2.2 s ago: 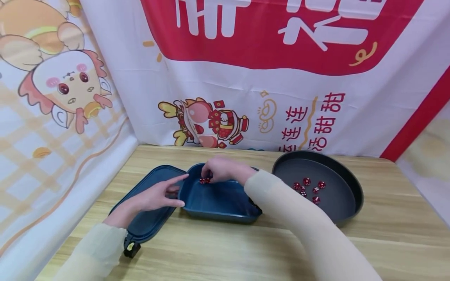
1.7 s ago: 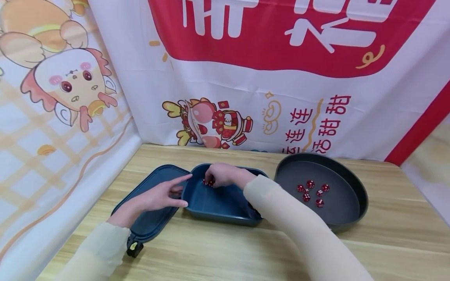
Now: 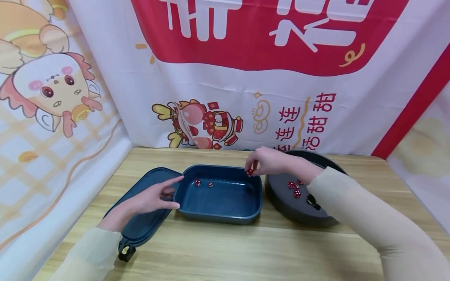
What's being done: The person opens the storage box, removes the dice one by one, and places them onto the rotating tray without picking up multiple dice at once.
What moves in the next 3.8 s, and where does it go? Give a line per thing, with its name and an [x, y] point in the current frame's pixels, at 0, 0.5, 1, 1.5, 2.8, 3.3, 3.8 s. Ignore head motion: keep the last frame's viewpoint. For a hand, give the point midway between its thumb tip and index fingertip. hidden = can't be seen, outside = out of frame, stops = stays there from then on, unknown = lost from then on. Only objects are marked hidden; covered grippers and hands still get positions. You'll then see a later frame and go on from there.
red die with white pips: [250, 172] [280, 171] [288, 171] [288, 176] hidden [289, 177] [289, 177]
right hand: [245, 173] [275, 171] [284, 171] [284, 174] [220, 178] [209, 182] [206, 188]

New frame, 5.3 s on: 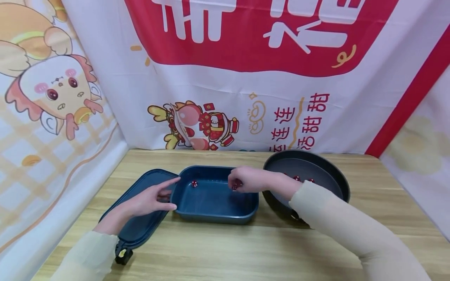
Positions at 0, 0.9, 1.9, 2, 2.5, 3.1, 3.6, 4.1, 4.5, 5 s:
red die with white pips: [236, 184] [297, 174] [313, 192] stops
right hand: [229, 190] [292, 175] [308, 189] [306, 187] [279, 175] [235, 178] [207, 183] [191, 180] [190, 183] [191, 186]

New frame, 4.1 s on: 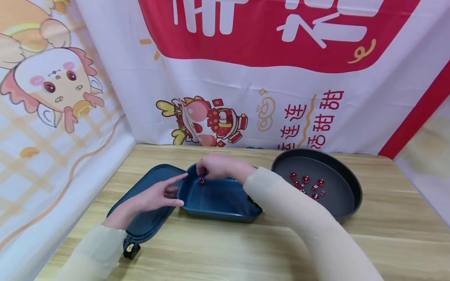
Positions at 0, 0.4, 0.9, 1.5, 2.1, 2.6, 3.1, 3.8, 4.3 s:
red die with white pips: [201, 180] [202, 179] [204, 181] [207, 180] [219, 168] [245, 176] [274, 172] [311, 172] [313, 175]
right hand: [199, 177] [197, 179] [199, 183] [202, 183] [212, 173] [240, 179] [268, 173] [306, 172] [308, 175]

